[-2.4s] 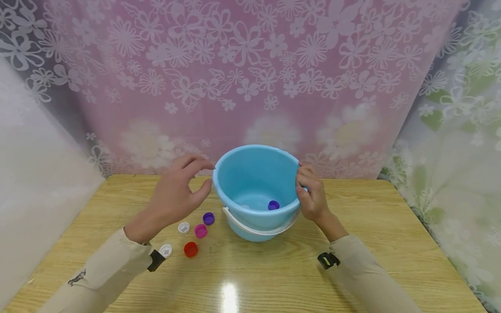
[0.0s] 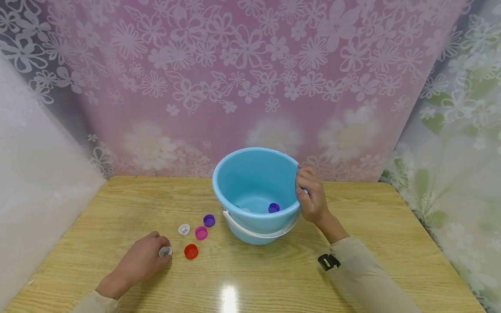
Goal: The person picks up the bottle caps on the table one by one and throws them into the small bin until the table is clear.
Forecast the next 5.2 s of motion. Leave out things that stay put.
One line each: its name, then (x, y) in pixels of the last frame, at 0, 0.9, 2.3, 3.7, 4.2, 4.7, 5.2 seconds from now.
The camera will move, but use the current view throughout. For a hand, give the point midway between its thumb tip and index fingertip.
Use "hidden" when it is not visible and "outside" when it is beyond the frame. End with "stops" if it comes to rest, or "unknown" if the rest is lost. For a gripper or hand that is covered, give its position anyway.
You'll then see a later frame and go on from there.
white bottle cap: (165, 252) (160, 217) (238, 169) (246, 207) stops
left hand: (176, 253) (173, 218) (247, 172) (215, 168) (184, 178) (179, 210) (191, 227)

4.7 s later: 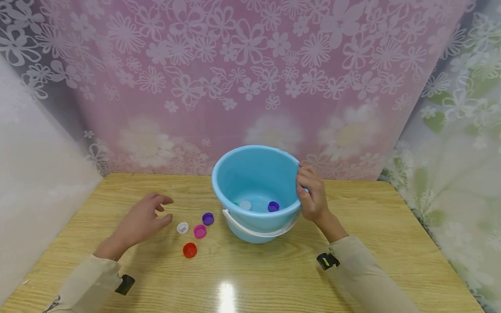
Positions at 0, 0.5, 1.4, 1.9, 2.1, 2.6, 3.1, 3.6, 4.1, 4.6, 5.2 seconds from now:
white bottle cap: (182, 228) (182, 228) (184, 228) (184, 228) (184, 229) (176, 204) (188, 166) (227, 158) (241, 169) (246, 175) (277, 206)
left hand: (178, 209) (190, 226) (195, 229) (194, 230) (194, 229) (187, 204) (197, 167) (236, 160) (249, 170) (253, 174) (245, 172)

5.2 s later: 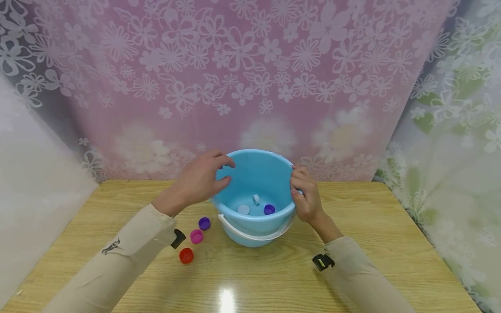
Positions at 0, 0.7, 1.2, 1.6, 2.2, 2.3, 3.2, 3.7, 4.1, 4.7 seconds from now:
red bottle cap: (186, 256) (186, 256) (186, 256) (186, 256) (186, 257) (186, 257) (184, 257) (169, 228) (166, 184) (224, 167)
left hand: (238, 174) (188, 171) (186, 210) (193, 239) (196, 258) (195, 258) (196, 261) (182, 228) (180, 185) (234, 171)

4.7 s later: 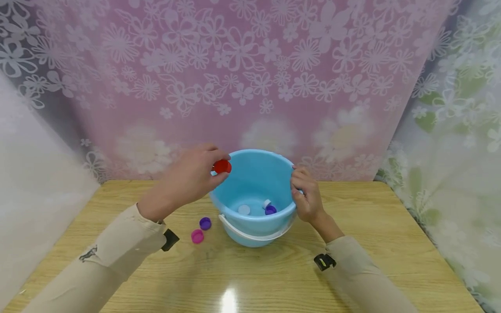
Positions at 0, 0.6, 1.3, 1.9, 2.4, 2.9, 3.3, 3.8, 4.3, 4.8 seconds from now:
red bottle cap: (222, 166) (246, 179) (255, 211) (255, 211) hidden hidden hidden hidden hidden hidden
left hand: (234, 170) (256, 180) (260, 185) (235, 171) (186, 184) (199, 222) (205, 236) (205, 236) (204, 236) (202, 233)

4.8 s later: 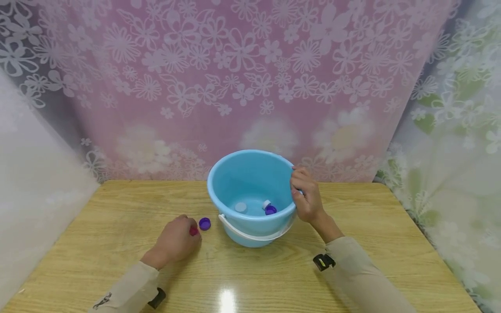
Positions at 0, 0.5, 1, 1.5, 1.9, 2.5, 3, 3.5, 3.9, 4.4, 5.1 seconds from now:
pink bottle cap: (193, 230) (169, 192) (186, 163) (228, 155) (259, 168) (270, 176) hidden hidden hidden hidden hidden
left hand: (202, 233) (181, 191) (199, 163) (241, 155) (269, 167) (279, 175) (255, 162) (196, 160) (192, 196) (211, 217) (212, 223)

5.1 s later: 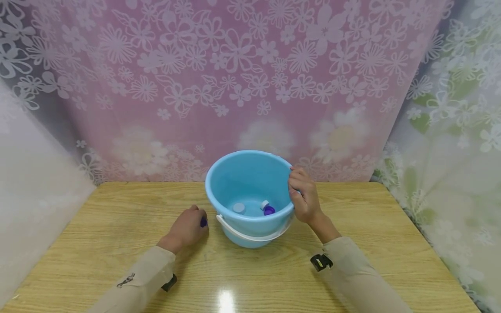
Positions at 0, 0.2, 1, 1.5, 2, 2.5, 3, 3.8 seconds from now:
purple bottle cap: (204, 222) (203, 222) (186, 211) (169, 184) (176, 163) (217, 158) (248, 180) (250, 201)
left hand: (210, 224) (210, 225) (197, 212) (182, 185) (189, 163) (230, 160) (260, 182) (261, 202)

